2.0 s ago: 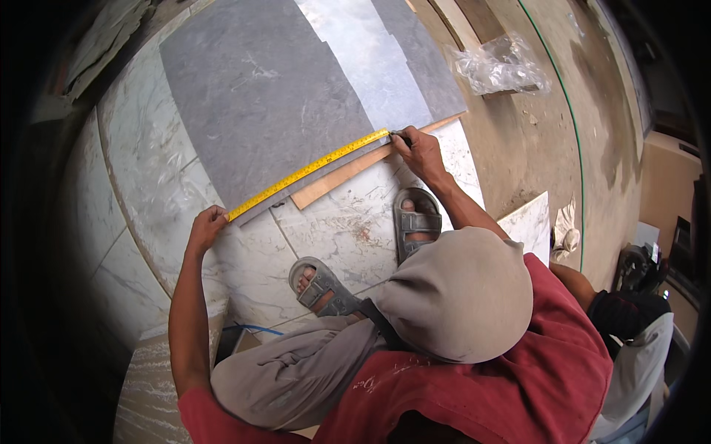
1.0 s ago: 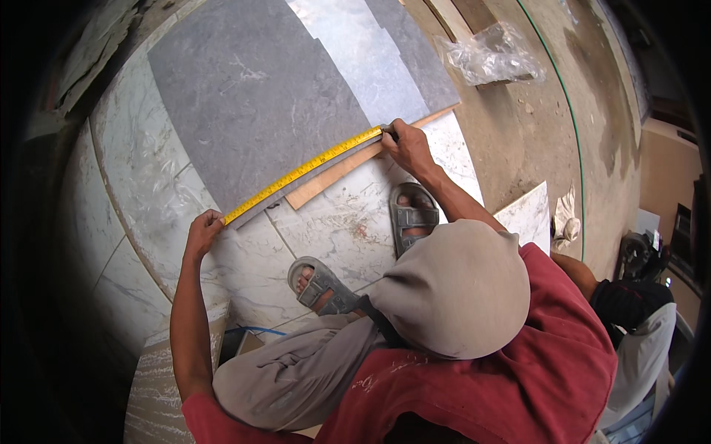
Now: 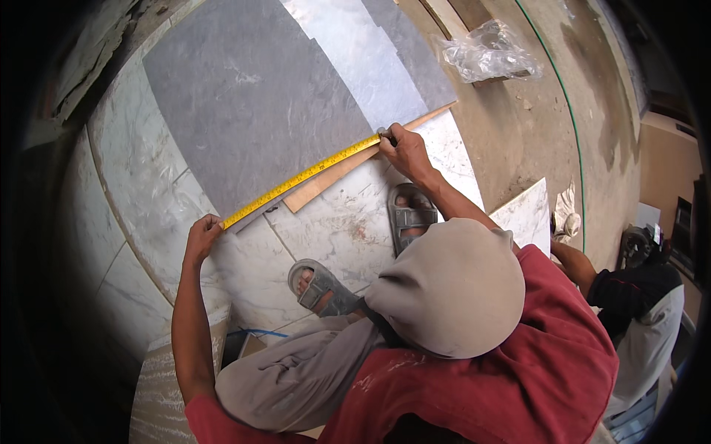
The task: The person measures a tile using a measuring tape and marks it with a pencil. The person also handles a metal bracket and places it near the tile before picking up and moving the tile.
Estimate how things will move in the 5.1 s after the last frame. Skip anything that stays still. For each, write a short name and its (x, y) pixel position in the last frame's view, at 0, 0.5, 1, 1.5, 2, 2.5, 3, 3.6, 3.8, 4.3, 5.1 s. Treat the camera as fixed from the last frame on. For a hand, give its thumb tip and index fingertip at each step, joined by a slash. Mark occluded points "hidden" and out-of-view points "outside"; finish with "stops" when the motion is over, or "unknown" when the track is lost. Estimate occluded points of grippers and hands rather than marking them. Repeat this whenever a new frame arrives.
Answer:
yellow measuring tape strip: (299, 178) (300, 170) (301, 173) (300, 172) (300, 174) (296, 176) (220, 139) (183, 113) (169, 88) (192, 36) (201, 20)
dark pencil: (388, 135) (388, 131) (388, 135) (387, 133) (388, 134) (380, 117) (406, 75) (415, 73) (412, 61) (342, 30) (331, 15)
left hand: (220, 224)/(221, 226) (221, 224)/(221, 226) (221, 222)/(222, 225) (221, 223)/(222, 226) (220, 223)/(221, 225) (218, 224)/(219, 226) (184, 230)/(186, 232) (148, 218)/(149, 221) (131, 194)/(134, 198) (136, 105)/(138, 106) (151, 71)/(151, 75)
right hand: (383, 139)/(389, 138) (383, 136)/(389, 134) (386, 139)/(390, 137) (384, 137)/(389, 135) (384, 140)/(389, 139) (377, 122)/(382, 120) (407, 75)/(403, 72) (410, 75)/(404, 70) (406, 65)/(400, 64) (334, 33)/(334, 34) (322, 19)/(325, 21)

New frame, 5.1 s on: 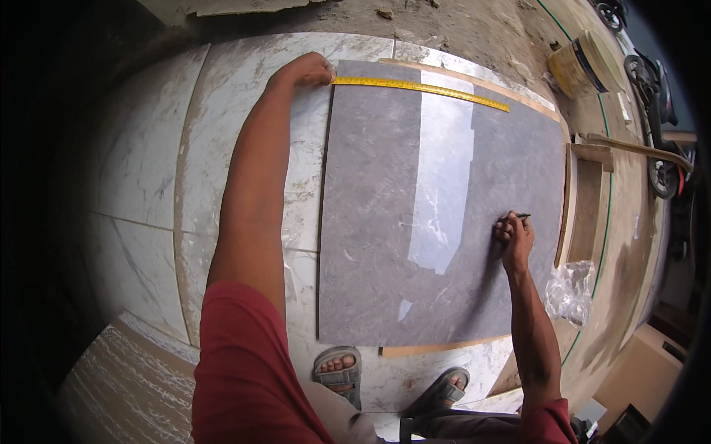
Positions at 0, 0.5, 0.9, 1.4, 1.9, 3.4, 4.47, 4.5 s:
dark pencil: (520, 216) (524, 139) (530, 127) (518, 125) stops
left hand: (332, 81)/(327, 83) (329, 81)/(328, 81) (331, 81)/(327, 82) (318, 83)/(315, 84) stops
right hand: (513, 214)/(510, 214) (520, 134)/(519, 132) (523, 121)/(523, 121) (514, 123)/(514, 122) (515, 122)/(512, 122) stops

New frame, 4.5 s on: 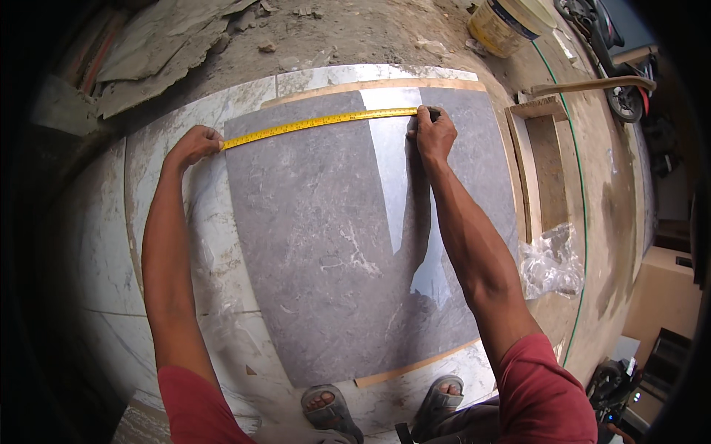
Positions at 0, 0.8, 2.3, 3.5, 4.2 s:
yellow measuring tape strip: (320, 121) (238, 74) (251, 294) (229, 332) (145, 437)
dark pencil: (432, 112) (425, 224) (420, 252) (376, 390) hidden
left hand: (219, 147)/(219, 148) (196, 168)/(197, 166) (242, 326)/(241, 318) (248, 352)/(237, 345) outside
right hand: (424, 108)/(420, 113) (424, 225)/(422, 212) (406, 268)/(398, 256) (392, 387)/(394, 379) outside

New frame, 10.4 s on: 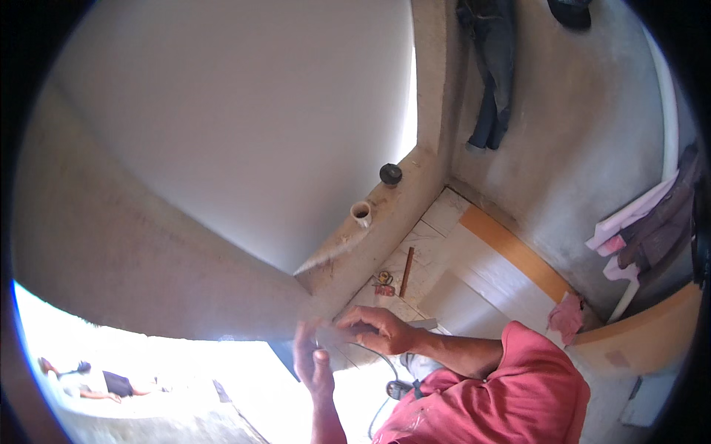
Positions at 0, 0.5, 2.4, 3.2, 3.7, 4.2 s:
narrow tile offcut strip: (331, 332) outside outside outside outside outside
left hand: (320, 352)/(294, 323) outside outside outside outside outside
right hand: (362, 338)/(345, 326) outside outside outside outside outside

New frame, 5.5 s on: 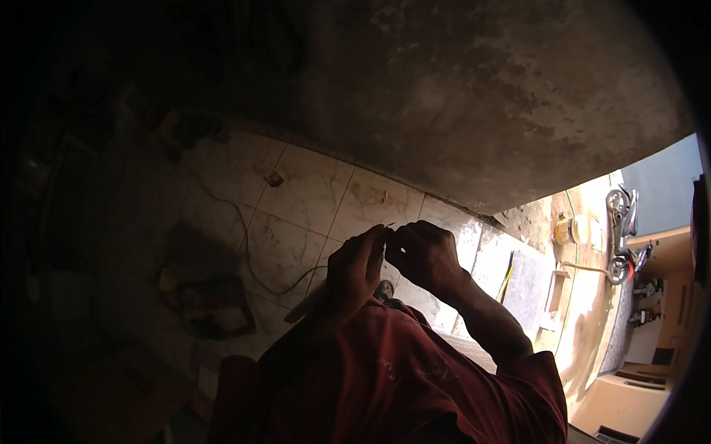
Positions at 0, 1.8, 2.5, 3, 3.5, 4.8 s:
narrow tile offcut strip: (313, 301) (362, 285) (286, 334) (368, 286) (505, 281) (608, 312)
left hand: (383, 244)/(383, 228) (368, 291)/(357, 290) (362, 279)/(350, 279) (378, 296)/(379, 284) (489, 291)/(486, 287) (592, 312)/(589, 311)
right hand: (390, 245)/(400, 245) (368, 277)/(371, 274) (358, 265)/(362, 268) (402, 266)/(397, 270) (529, 278)/(518, 276) (626, 317)/(624, 316)

